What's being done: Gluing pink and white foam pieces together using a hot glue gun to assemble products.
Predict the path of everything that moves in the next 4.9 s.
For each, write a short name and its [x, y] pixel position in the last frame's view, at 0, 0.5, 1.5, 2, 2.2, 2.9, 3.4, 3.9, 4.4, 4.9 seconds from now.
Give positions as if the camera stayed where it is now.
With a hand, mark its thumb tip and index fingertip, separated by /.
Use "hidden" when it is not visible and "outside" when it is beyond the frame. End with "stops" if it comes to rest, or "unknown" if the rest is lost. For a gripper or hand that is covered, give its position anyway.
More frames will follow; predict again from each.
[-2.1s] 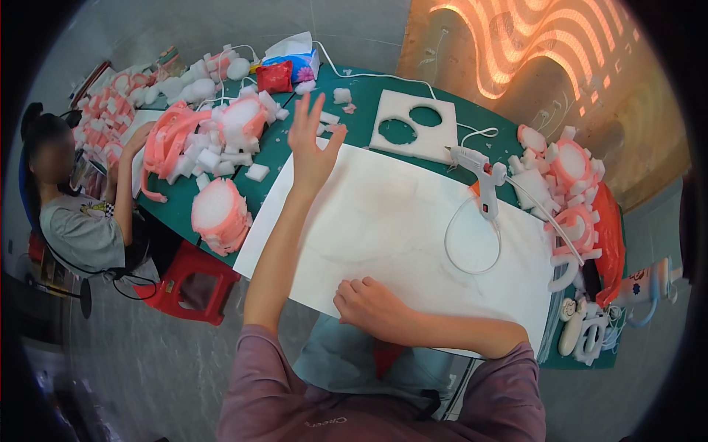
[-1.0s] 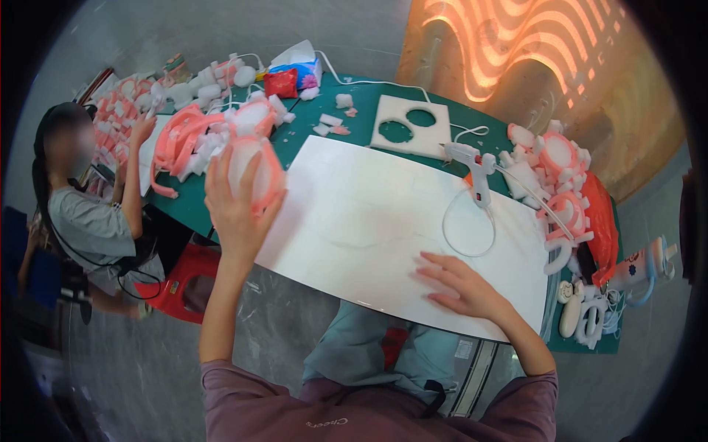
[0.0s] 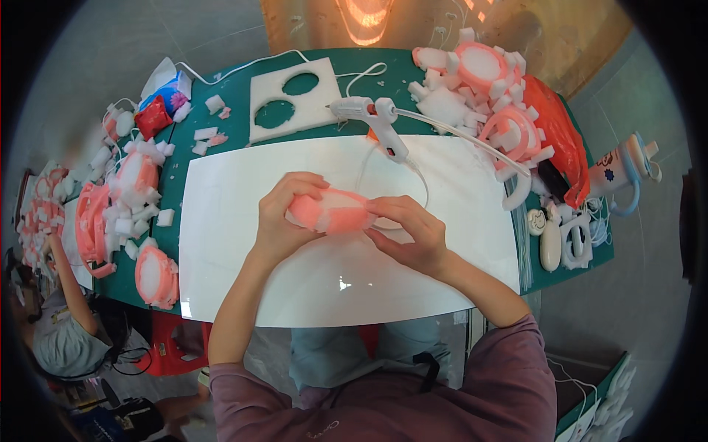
left hand: [334, 224]/[320, 189] [337, 221]/[321, 222] [341, 232]/[354, 226] [342, 232]/[355, 229] [341, 230]/[356, 226] [343, 225]/[357, 218] [350, 241]/[359, 240] [360, 252]/[368, 247] [354, 244]/[367, 244] [344, 227]/[343, 219]
right hand: [372, 229]/[372, 203] [386, 221]/[392, 191] [379, 231]/[359, 238] [379, 233]/[354, 236] [378, 230]/[356, 234] [379, 229]/[362, 227] [374, 220]/[361, 233] [378, 235]/[355, 226] [376, 236]/[357, 219] [370, 225]/[360, 231]

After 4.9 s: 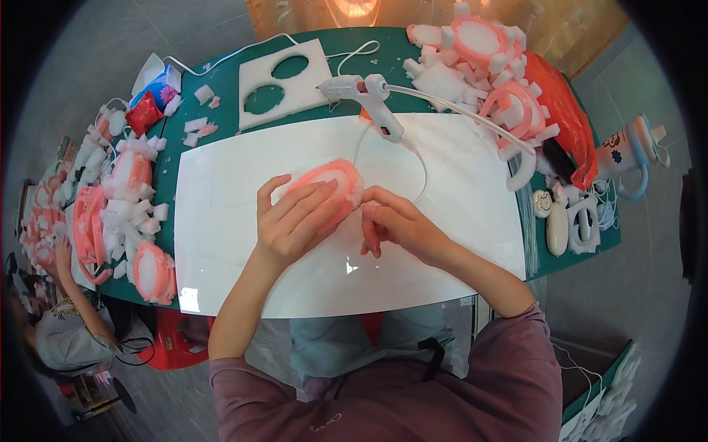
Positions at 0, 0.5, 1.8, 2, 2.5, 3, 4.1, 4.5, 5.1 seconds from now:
white foam disc with pink rim: [326, 193] [321, 197] [331, 214] [331, 214] [332, 212] [328, 212] [325, 208] [304, 188] [328, 165]
left hand: [338, 211]/[335, 203] [341, 215]/[342, 222] [346, 242]/[351, 242] [350, 240]/[354, 239] [343, 231]/[355, 226] [344, 230]/[355, 227] [327, 214]/[326, 208] [276, 163]/[273, 146] [328, 187]/[311, 139]
right hand: [364, 208]/[354, 214] [360, 214]/[365, 187] [370, 229]/[369, 210] [370, 226]/[368, 209] [368, 225]/[373, 214] [361, 217]/[359, 204] [367, 216]/[355, 185] [391, 181]/[386, 158] [372, 119]/[380, 100]

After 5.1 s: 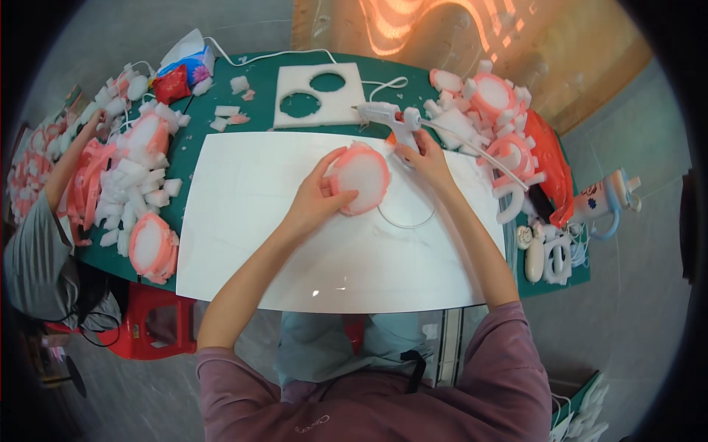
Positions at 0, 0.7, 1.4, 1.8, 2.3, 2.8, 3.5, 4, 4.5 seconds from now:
white foam disc with pink rim: [358, 178] [348, 163] [330, 158] [330, 156] [332, 158] [331, 157] [332, 158] [332, 156] [326, 153]
white hot glue gun: [398, 123] [444, 156] [460, 162] [451, 168] [419, 182] [416, 184] [416, 186] [414, 189] [412, 191]
left hand: [357, 197]/[345, 152] [344, 181]/[335, 153] [317, 155]/[324, 157] [330, 172]/[324, 158] [325, 173]/[318, 154] [325, 177]/[320, 156] [327, 177]/[322, 157] [325, 175]/[321, 154] [321, 174]/[320, 153]
right hand: [397, 147]/[403, 132] [433, 176]/[424, 167] [439, 187]/[425, 181] [431, 193]/[417, 187] [403, 207]/[400, 204] [401, 211]/[402, 209] [400, 211]/[405, 210] [397, 214]/[400, 213] [397, 214]/[397, 212]

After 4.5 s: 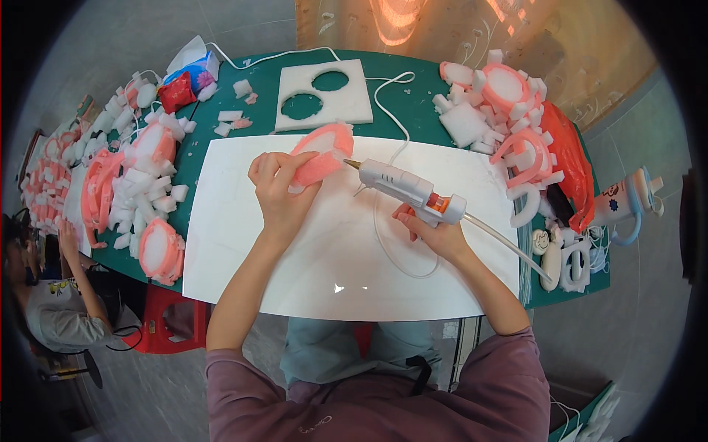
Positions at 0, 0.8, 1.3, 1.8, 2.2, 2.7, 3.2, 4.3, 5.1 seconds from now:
white foam disc with pink rim: [321, 156] [282, 130] [301, 132] [323, 135] [328, 134] [336, 138] [332, 146] [359, 200] [354, 191]
white hot glue gun: [412, 192] [409, 126] [418, 115] [404, 124] stops
small white foam block: hidden hidden hidden hidden hidden [126, 148] [392, 125] [390, 214] [387, 200]
left hand: [317, 176]/[313, 156] [285, 142]/[264, 135] [309, 141]/[287, 131] [326, 146]/[306, 134] [335, 148]/[311, 132] [342, 154]/[320, 136] [326, 166]/[314, 145] [360, 213]/[353, 199] [357, 205]/[350, 192]
right hand: [398, 217]/[400, 214] [405, 145]/[405, 138] [424, 146]/[435, 128] [217, 245]/[195, 234] [168, 194]/[152, 189] [130, 170]/[142, 147] [386, 146]/[390, 110] [399, 236]/[392, 209] [398, 214]/[385, 185]

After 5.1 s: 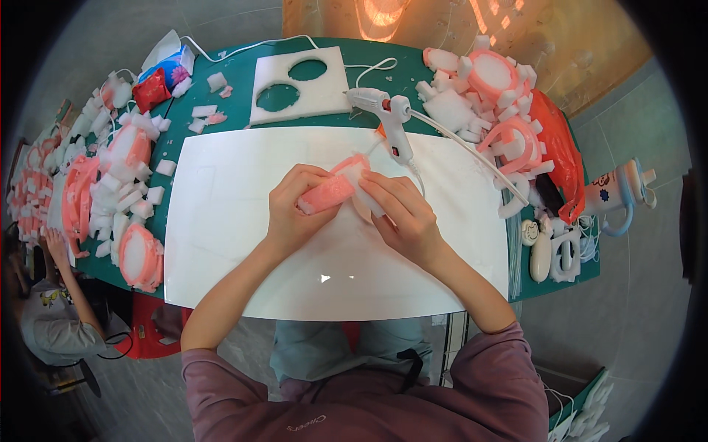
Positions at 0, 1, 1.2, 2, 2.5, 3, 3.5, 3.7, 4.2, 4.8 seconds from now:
white foam disc with pink rim: [333, 186] [307, 162] [273, 143] [295, 155] [298, 150] [290, 160] stops
small white foam block: [368, 194] [361, 179] [314, 171] [309, 190] [303, 197] stops
left hand: [337, 201]/[329, 188] [306, 185]/[294, 136] [278, 162]/[252, 115] [295, 167]/[290, 134] [301, 171]/[292, 145] [241, 118]/[258, 107] [172, 137]/[207, 138] [184, 128]/[219, 120] [168, 131]/[210, 92] [222, 123]/[239, 113]
right hand: [381, 209]/[365, 180] [355, 191]/[357, 161] [316, 174]/[323, 150] [320, 200]/[327, 187] [306, 156]/[308, 135] [305, 161]/[306, 143] [308, 158]/[308, 137] [310, 157]/[310, 137] [314, 157]/[315, 138] [316, 155]/[316, 137]

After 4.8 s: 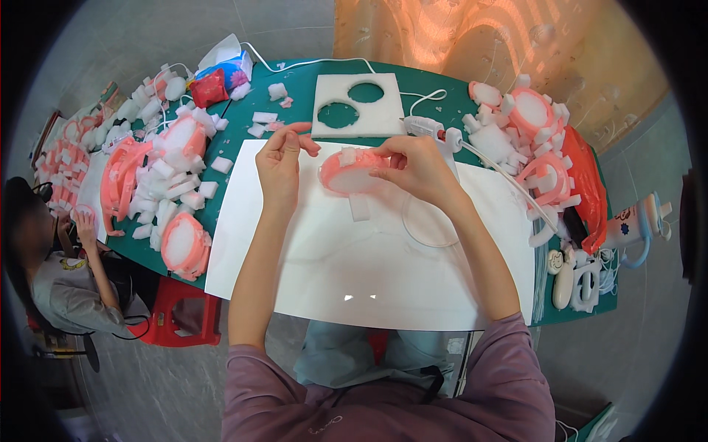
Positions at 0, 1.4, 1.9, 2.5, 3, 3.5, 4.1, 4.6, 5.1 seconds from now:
left hand: [294, 130]/[309, 124] [338, 181]/[326, 171] [339, 182]/[327, 173] [342, 184]/[332, 173] [339, 184]/[330, 170] [341, 182]/[332, 164] [342, 180]/[329, 152] [341, 182]/[327, 164] [341, 183]/[326, 165]
right hand: [376, 173]/[377, 156] [371, 177]/[378, 165] [370, 179]/[379, 165] [375, 179]/[384, 166] [373, 179]/[382, 165] [375, 179]/[382, 162] [372, 178]/[386, 146] [376, 179]/[389, 166] [376, 179]/[390, 161]

